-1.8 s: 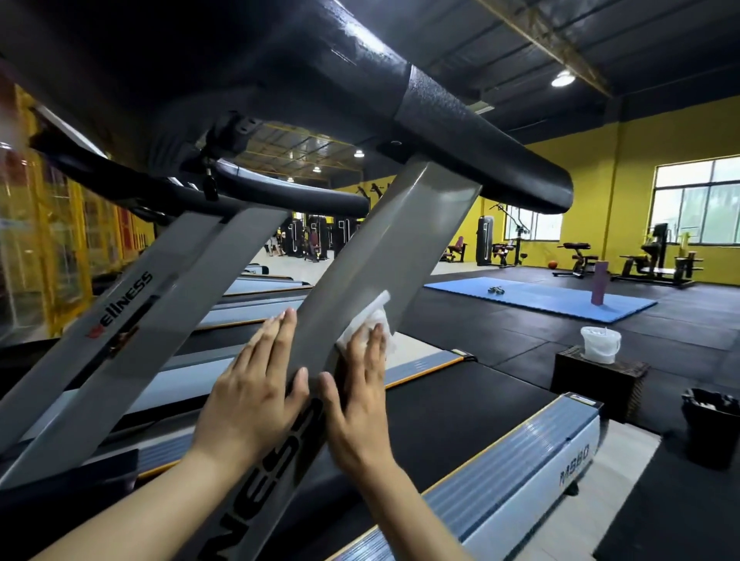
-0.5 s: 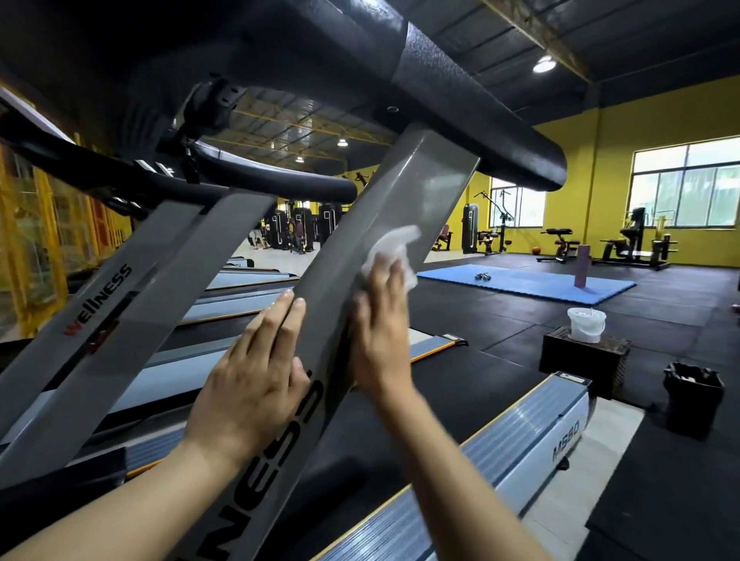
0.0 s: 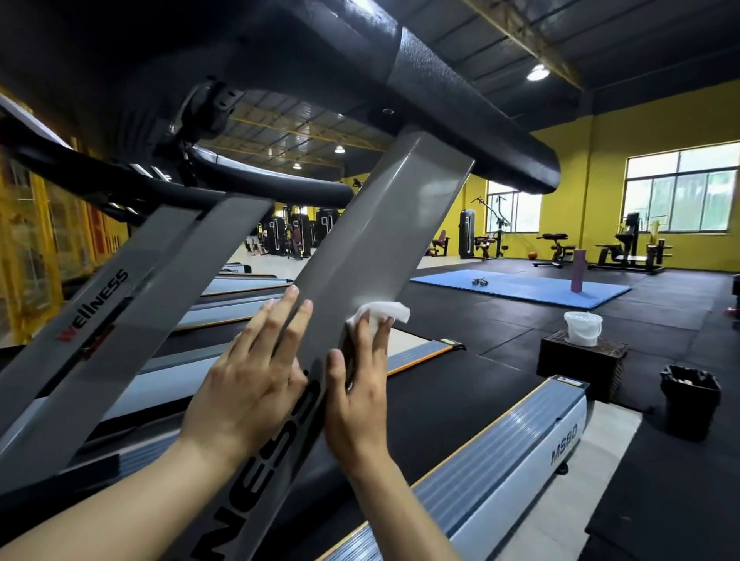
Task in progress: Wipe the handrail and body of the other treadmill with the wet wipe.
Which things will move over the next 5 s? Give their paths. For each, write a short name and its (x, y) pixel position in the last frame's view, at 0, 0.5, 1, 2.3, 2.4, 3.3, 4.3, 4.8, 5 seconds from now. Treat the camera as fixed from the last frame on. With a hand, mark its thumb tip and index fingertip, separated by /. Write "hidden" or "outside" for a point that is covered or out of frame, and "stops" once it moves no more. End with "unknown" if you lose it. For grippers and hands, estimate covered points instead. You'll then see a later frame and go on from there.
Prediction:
white wet wipe: (378, 315) (339, 281) (288, 279) (348, 393) (373, 348) (164, 462) (303, 353) (333, 337) (337, 351)
left hand: (290, 360)/(302, 304) (294, 359)/(270, 295) (268, 413)/(239, 349) (249, 458)/(211, 392) (248, 458)/(210, 392) outside/(127, 530) outside/(136, 493) outside/(132, 491) outside/(129, 495)
right hand: (336, 347)/(367, 308) (305, 344)/(322, 291) (272, 333)/(271, 300) (309, 419)/(348, 384) (337, 364)/(369, 339) (174, 533)/(157, 482) (308, 384)/(284, 372) (330, 373)/(318, 344) (335, 380)/(321, 359)

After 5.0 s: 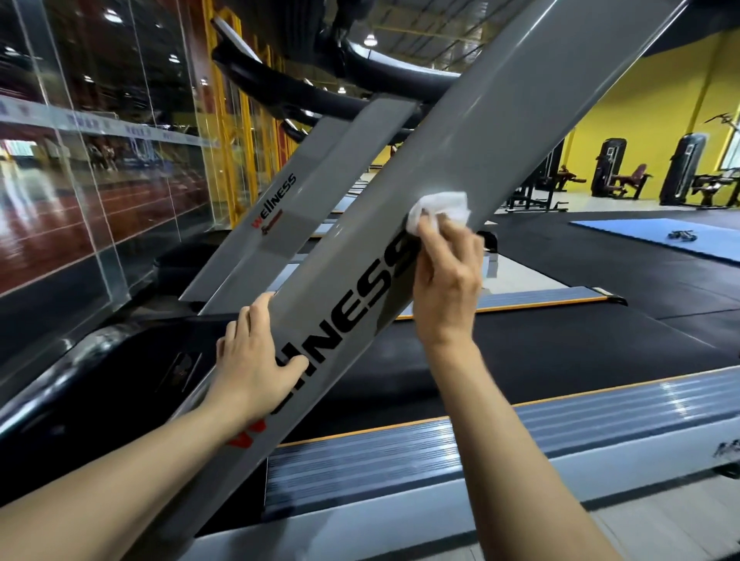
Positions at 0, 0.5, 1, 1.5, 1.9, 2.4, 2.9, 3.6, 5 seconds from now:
white wet wipe: (439, 211) (436, 239) (423, 263) (377, 199) (274, 264) (250, 294) (231, 376) (361, 324) (254, 414)
left hand: (302, 354)/(268, 292) (300, 356)/(270, 292) (297, 355)/(270, 292) (285, 364)/(261, 288) (251, 415)/(205, 357) (249, 419)/(209, 359) (230, 439)/(210, 357) (231, 445)/(218, 366) (216, 441)/(209, 360)
right hand: (433, 239)/(422, 217) (431, 266)/(427, 247) (417, 302)/(414, 273) (376, 251)/(362, 216) (285, 305)/(271, 290) (258, 334)/(252, 320) (240, 409)/(228, 388) (328, 363)/(355, 319) (220, 450)/(227, 423)

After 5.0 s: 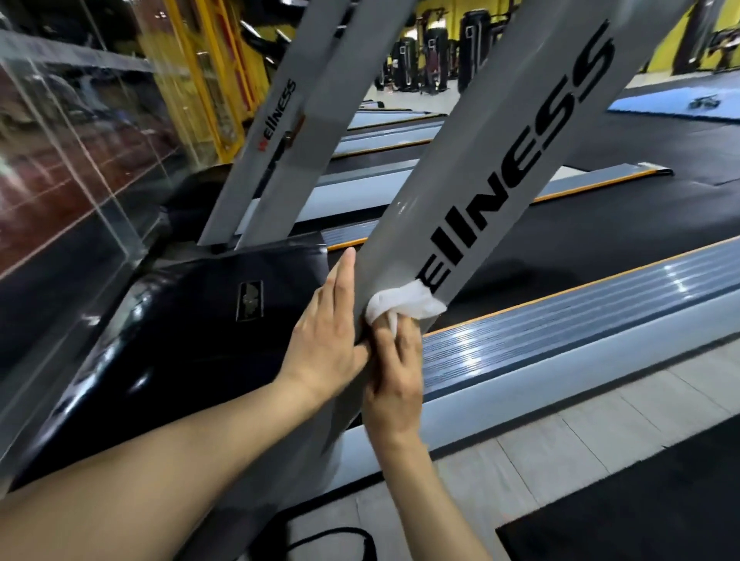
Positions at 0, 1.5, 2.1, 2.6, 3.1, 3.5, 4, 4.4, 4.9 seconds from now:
white wet wipe: (404, 303) (426, 308) (391, 379) (378, 360) (347, 371) (332, 386) (325, 399) (350, 411) (310, 422)
left hand: (367, 336)/(345, 251) (315, 440)/(297, 370) (321, 450)/(299, 376) (277, 454)/(281, 388) (268, 443)/(277, 387) (259, 444)/(272, 393) (245, 447)/(258, 399) (240, 443)/(263, 399) (213, 454)/(243, 425)
right hand: (376, 343)/(378, 315) (392, 350)/(407, 307) (376, 387)/(379, 369) (350, 395)/(358, 360) (318, 396)/(328, 368) (297, 414)/(311, 383) (297, 418)/(322, 395) (317, 418)/(347, 406) (279, 429)/(312, 417)

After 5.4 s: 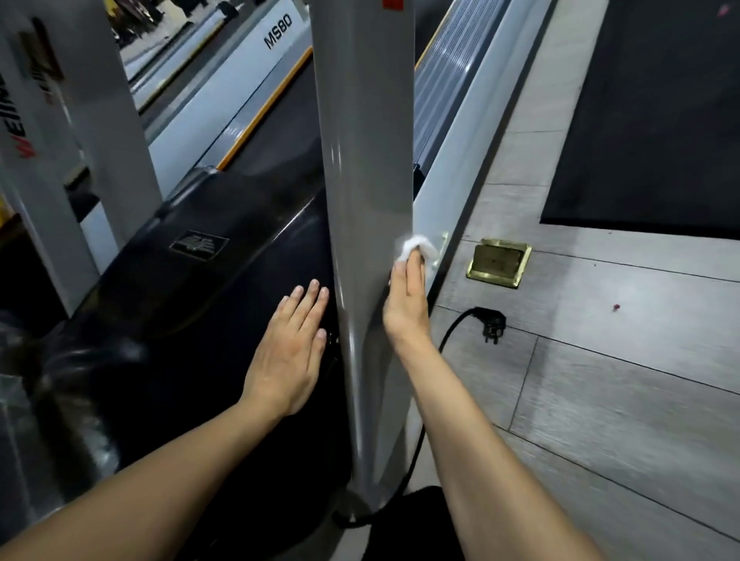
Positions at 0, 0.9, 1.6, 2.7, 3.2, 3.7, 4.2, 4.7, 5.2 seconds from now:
white wet wipe: (416, 248) (395, 312) (363, 457) (416, 357) (418, 316) (420, 288) (380, 234) (397, 290) (396, 178)
right hand: (401, 261)/(417, 244) (373, 328)/(388, 306) (351, 493)/(343, 451) (396, 371)/(409, 358) (408, 322)/(406, 312) (406, 297)/(394, 292) (348, 260)/(374, 231) (375, 315)/(385, 287) (377, 203)/(395, 181)

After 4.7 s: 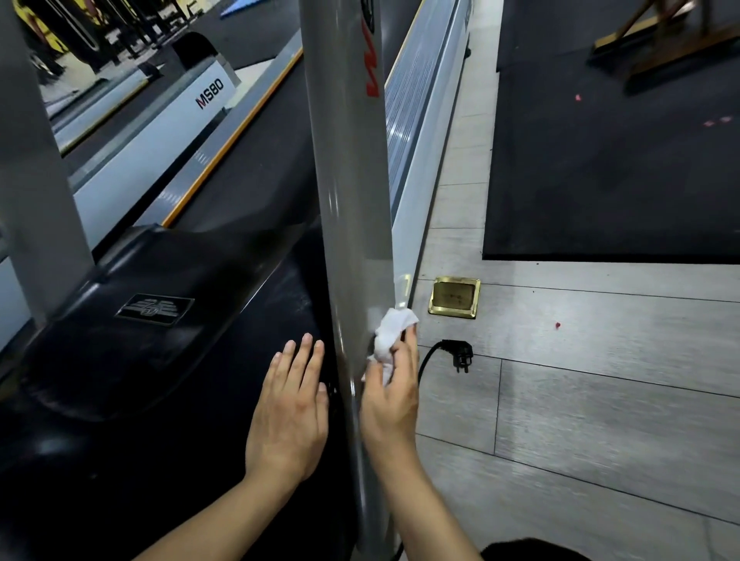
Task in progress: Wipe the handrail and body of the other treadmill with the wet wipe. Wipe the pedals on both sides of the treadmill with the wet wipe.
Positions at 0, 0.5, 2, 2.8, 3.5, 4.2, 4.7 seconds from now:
white wet wipe: (392, 333) (384, 232) (451, 202) (461, 155) (367, 211) (346, 210) (372, 203)
left hand: (318, 384)/(314, 345) (318, 386)/(314, 348) (433, 316)/(416, 297) (460, 231)/(428, 209) (433, 226)/(383, 212) (434, 222)/(382, 211) (435, 219)/(382, 213)
right hand: (374, 360)/(381, 331) (371, 256)/(380, 234) (464, 214)/(449, 210) (466, 154)/(455, 156) (397, 205)/(376, 215) (364, 201)/(345, 213) (402, 199)/(388, 217)

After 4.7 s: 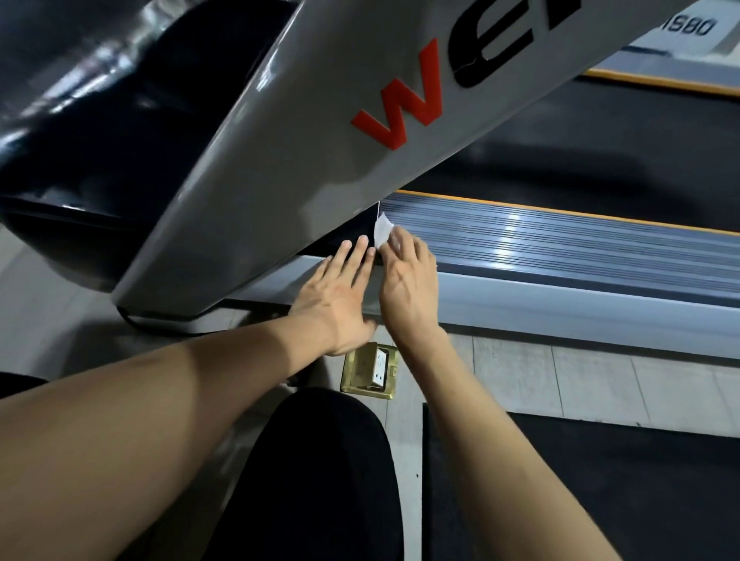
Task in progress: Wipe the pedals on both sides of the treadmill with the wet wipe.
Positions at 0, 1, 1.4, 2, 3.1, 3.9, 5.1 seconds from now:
white wet wipe: (383, 229) (499, 217) (498, 193) (577, 237) (496, 233) (561, 197) (680, 256)
left hand: (377, 313)/(369, 243) (394, 307)/(407, 249) (408, 311)/(408, 250) (410, 306)/(410, 250) (474, 305)/(488, 237) (482, 299)/(487, 237) (603, 264)/(598, 228)
right hand: (390, 264)/(384, 256) (489, 251)/(484, 239) (496, 218)/(499, 203) (579, 269)/(567, 249) (503, 275)/(510, 238) (555, 209)/(562, 201) (691, 296)/(677, 266)

